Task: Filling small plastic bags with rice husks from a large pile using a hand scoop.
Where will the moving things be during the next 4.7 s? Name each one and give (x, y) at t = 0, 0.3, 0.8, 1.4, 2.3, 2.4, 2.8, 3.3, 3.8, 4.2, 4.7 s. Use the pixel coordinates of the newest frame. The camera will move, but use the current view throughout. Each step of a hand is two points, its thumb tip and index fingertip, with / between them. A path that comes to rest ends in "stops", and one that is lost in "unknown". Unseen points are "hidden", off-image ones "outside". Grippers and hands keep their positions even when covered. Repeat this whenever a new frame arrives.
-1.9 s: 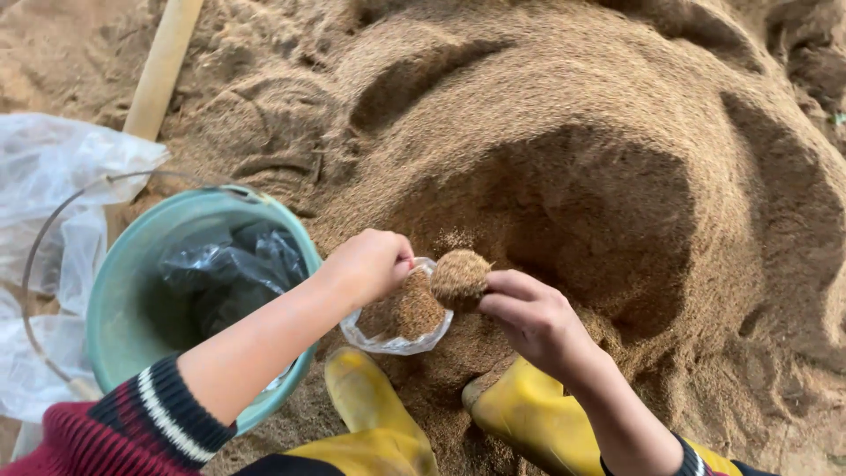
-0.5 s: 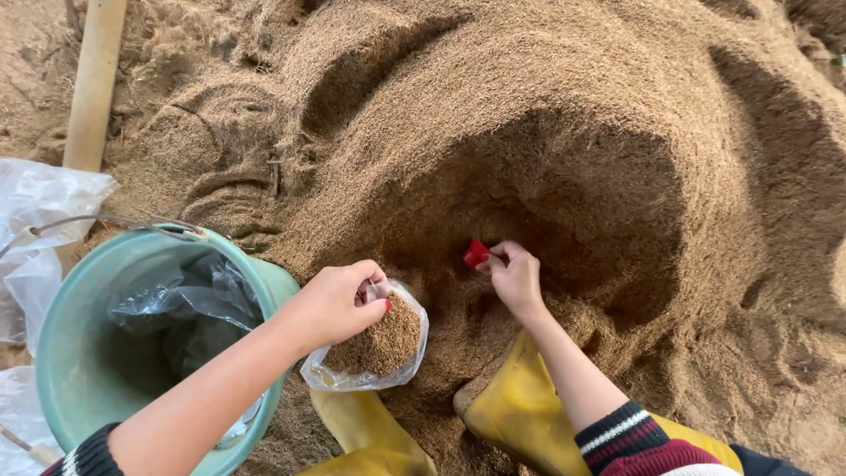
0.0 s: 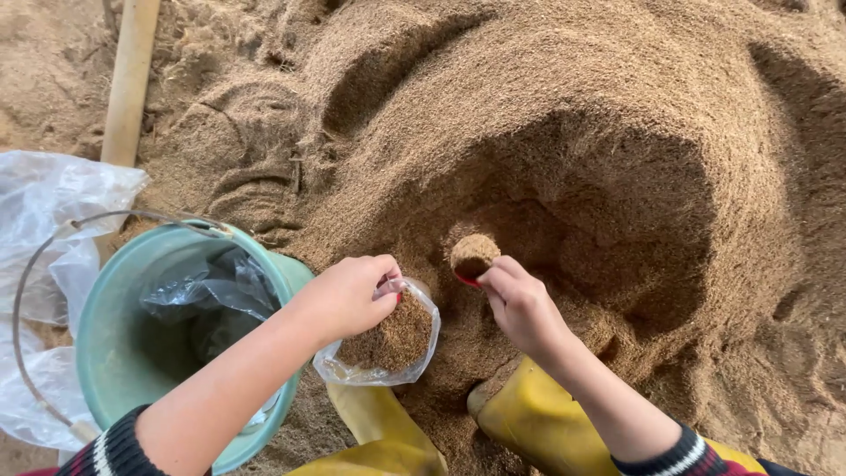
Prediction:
small red plastic scoop: (473, 263) (435, 318) (411, 329) (510, 317) (500, 250) (492, 250) (462, 324) (435, 328) (488, 398) (492, 403) (622, 319)
clear plastic bag of rice husks: (383, 336) (384, 335) (386, 324) (388, 332) (386, 331) (390, 328) (409, 337) (405, 340) (414, 320) (411, 345) (387, 350)
left hand: (393, 298)/(387, 294) (376, 307)/(377, 286) (371, 299)/(379, 300) (365, 314)/(366, 287) (357, 293)/(360, 294) (364, 291)/(363, 298) (379, 293)/(374, 305) (384, 285)/(380, 307) (373, 286)/(368, 294) (355, 337)/(347, 331) (348, 343)/(344, 279)
right hand: (480, 282)/(478, 288) (462, 347)/(448, 346) (441, 320)/(432, 317) (514, 318)/(514, 319) (508, 258)/(502, 259) (503, 260)/(496, 260) (489, 337)/(473, 344) (457, 304)/(447, 312) (477, 353)/(471, 371) (475, 352)/(472, 370) (626, 326)/(631, 327)

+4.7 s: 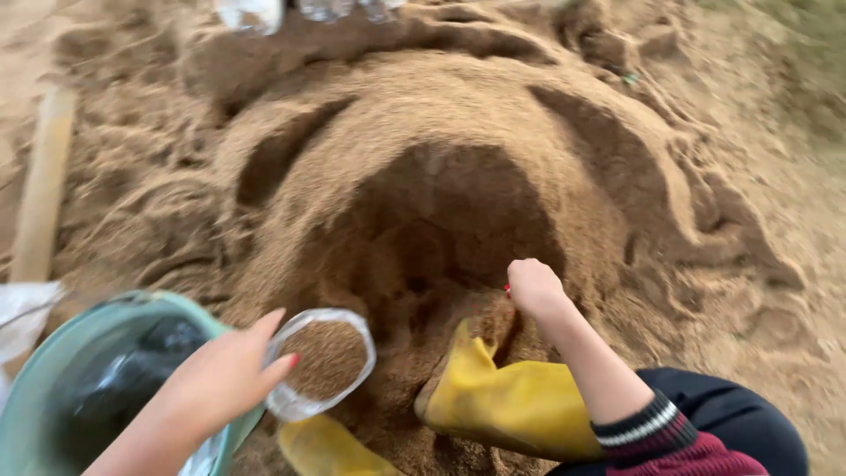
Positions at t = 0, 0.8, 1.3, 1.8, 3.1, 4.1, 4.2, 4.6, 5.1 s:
small red plastic scoop: (508, 287) (434, 295) (365, 303) (341, 359) (401, 262) (370, 314) (392, 275) (386, 318) (402, 276)
clear plastic bag of rice husks: (321, 362) (321, 362) (325, 362) (311, 356) (318, 350) (328, 349) (329, 347) (328, 355) (331, 356)
left hand: (284, 362)/(272, 316) (300, 361)/(284, 318) (287, 360)/(281, 309) (282, 381)/(273, 321) (298, 359)/(294, 305) (289, 376)/(315, 333) (285, 375)/(313, 337) (287, 377)/(316, 356) (291, 372)/(319, 353)
right hand: (511, 290)/(517, 291) (453, 287)/(448, 289) (393, 327)/(383, 322) (357, 334)/(343, 344) (412, 276)/(406, 278) (387, 297)/(377, 299) (410, 262)/(400, 262) (398, 313)/(394, 313) (416, 275)/(407, 269)

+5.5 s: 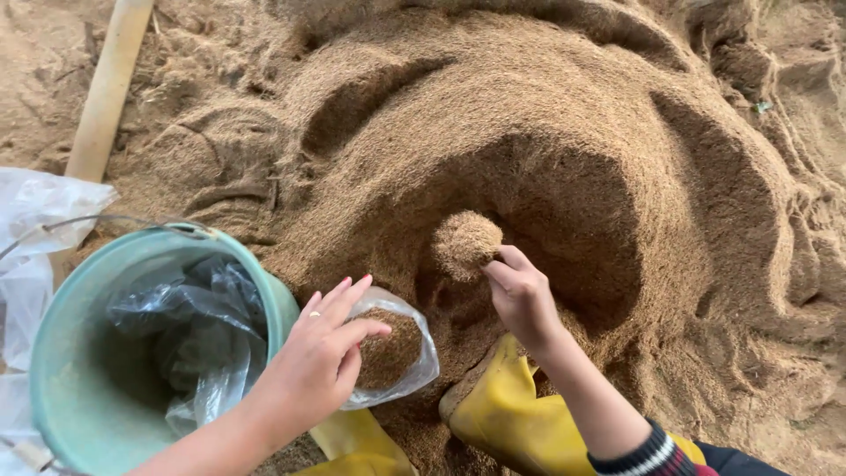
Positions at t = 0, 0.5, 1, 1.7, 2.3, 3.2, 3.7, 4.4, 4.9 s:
small red plastic scoop: (469, 247) (401, 370) (447, 316) (476, 275) (468, 253) (416, 349) (456, 294) (472, 256) (450, 287)
left hand: (350, 353)/(382, 335) (344, 359)/(375, 302) (348, 359)/(383, 326) (361, 344)/(386, 322) (360, 345)/(388, 324) (351, 358)/(382, 322) (350, 351)/(381, 327) (358, 343)/(387, 320) (354, 349)/(390, 304)
right hand: (486, 272)/(475, 267) (432, 371)/(413, 372) (469, 305)/(464, 305) (487, 277)/(479, 268) (490, 276)/(478, 269) (443, 336)/(431, 337) (476, 292)/(469, 285) (486, 269)/(477, 261) (478, 316)/(463, 304)

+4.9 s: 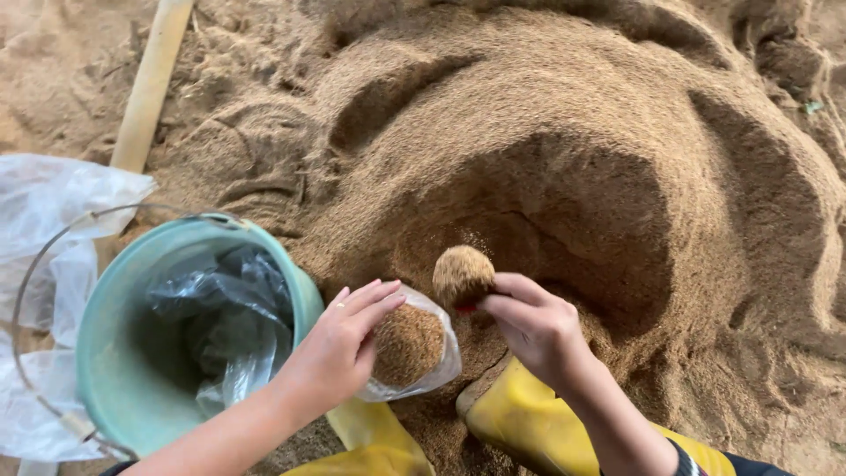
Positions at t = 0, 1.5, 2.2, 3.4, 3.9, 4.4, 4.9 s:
small red plastic scoop: (464, 284) (505, 292) (520, 251) (524, 304) (496, 364) stops
clear plastic bag of rice husks: (407, 345) (398, 344) (398, 344) (420, 334) (433, 317) (430, 324) (433, 327)
left hand: (366, 342)/(403, 299) (361, 438)/(346, 340) (361, 431)/(358, 375) (390, 341)/(341, 360) (356, 335)/(346, 340) (365, 348)/(347, 351) (372, 351)/(346, 361)
right hand: (491, 315)/(476, 302) (515, 289)/(512, 286) (520, 268)/(512, 264) (550, 303)/(550, 263) (508, 340)/(497, 348) (499, 348)/(499, 355) (505, 371)/(491, 341)

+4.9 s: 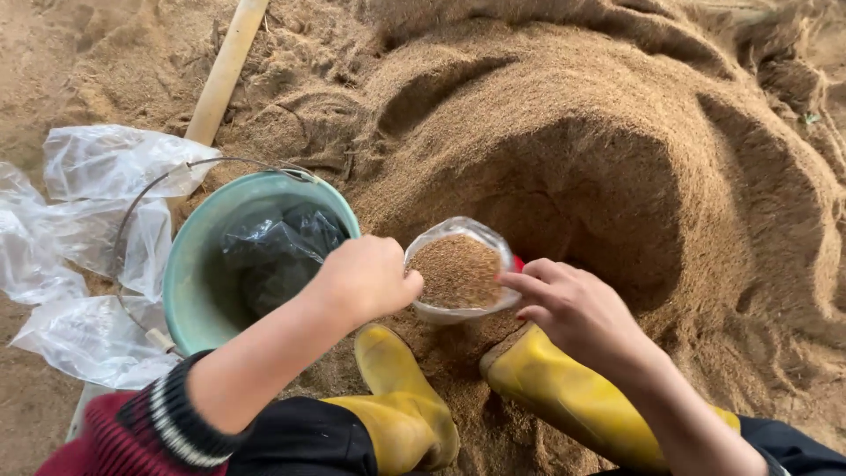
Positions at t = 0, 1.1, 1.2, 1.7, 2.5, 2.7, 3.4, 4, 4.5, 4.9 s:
small red plastic scoop: (517, 264) (517, 264) (517, 264) (517, 264) (539, 266) (542, 266) (583, 254) (560, 217) (526, 291) (509, 281)
clear plastic bag of rice husks: (459, 271) (448, 278) (450, 273) (449, 276) (485, 302) (485, 302) (444, 315) (464, 309) (468, 311) (460, 309)
left hand: (409, 278)/(384, 292) (389, 266)/(378, 281) (395, 259)/(378, 282) (402, 271)/(387, 281) (422, 307)/(408, 286) (473, 323)/(471, 272) (399, 310)/(427, 287) (428, 299)/(449, 264) (433, 307)/(457, 260) (428, 305)/(452, 259)
right hand: (519, 311)/(508, 283) (501, 299)/(505, 304) (505, 310)/(499, 287) (503, 302)/(500, 310) (510, 289)/(508, 291) (544, 278)/(541, 269) (579, 261)/(575, 249) (553, 252)/(544, 246) (532, 315)/(523, 309) (522, 287)/(514, 290)

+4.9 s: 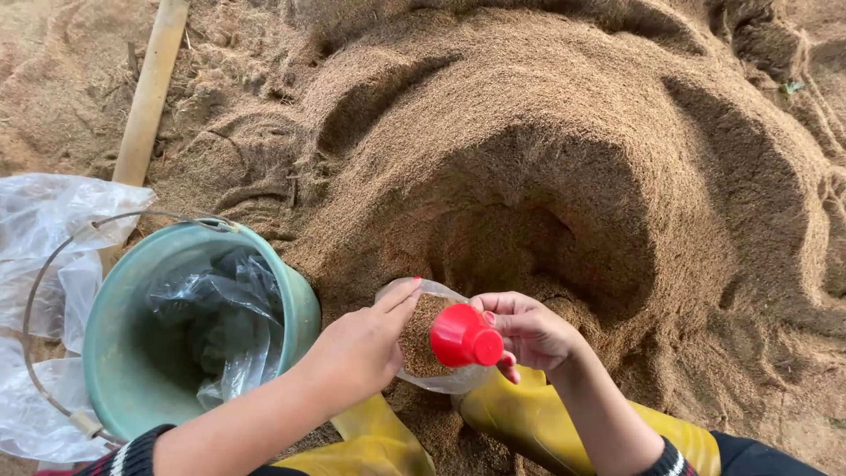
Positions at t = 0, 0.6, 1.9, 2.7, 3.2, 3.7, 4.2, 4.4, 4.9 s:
small red plastic scoop: (464, 337) (485, 326) (501, 243) (452, 342) (501, 252) (478, 251) (499, 246) (492, 284) (439, 348)
clear plastic bag of rice husks: (432, 338) (432, 335) (439, 339) (437, 323) (397, 334) (428, 333) (434, 333) (437, 334) (427, 327)
left hand: (388, 350)/(412, 294) (395, 347)/(416, 294) (395, 347)/(415, 292) (397, 339)/(421, 279) (340, 334)/(358, 284) (371, 339)/(386, 293) (378, 342)/(394, 284) (381, 347)/(397, 286) (373, 346)/(399, 289)
right hand: (491, 320)/(483, 322) (511, 305)/(503, 312) (511, 256)/(502, 252) (483, 328)/(472, 332) (516, 254)/(507, 247) (488, 259)/(488, 250) (520, 274)/(510, 279) (521, 316)/(495, 301) (460, 324)/(455, 334)

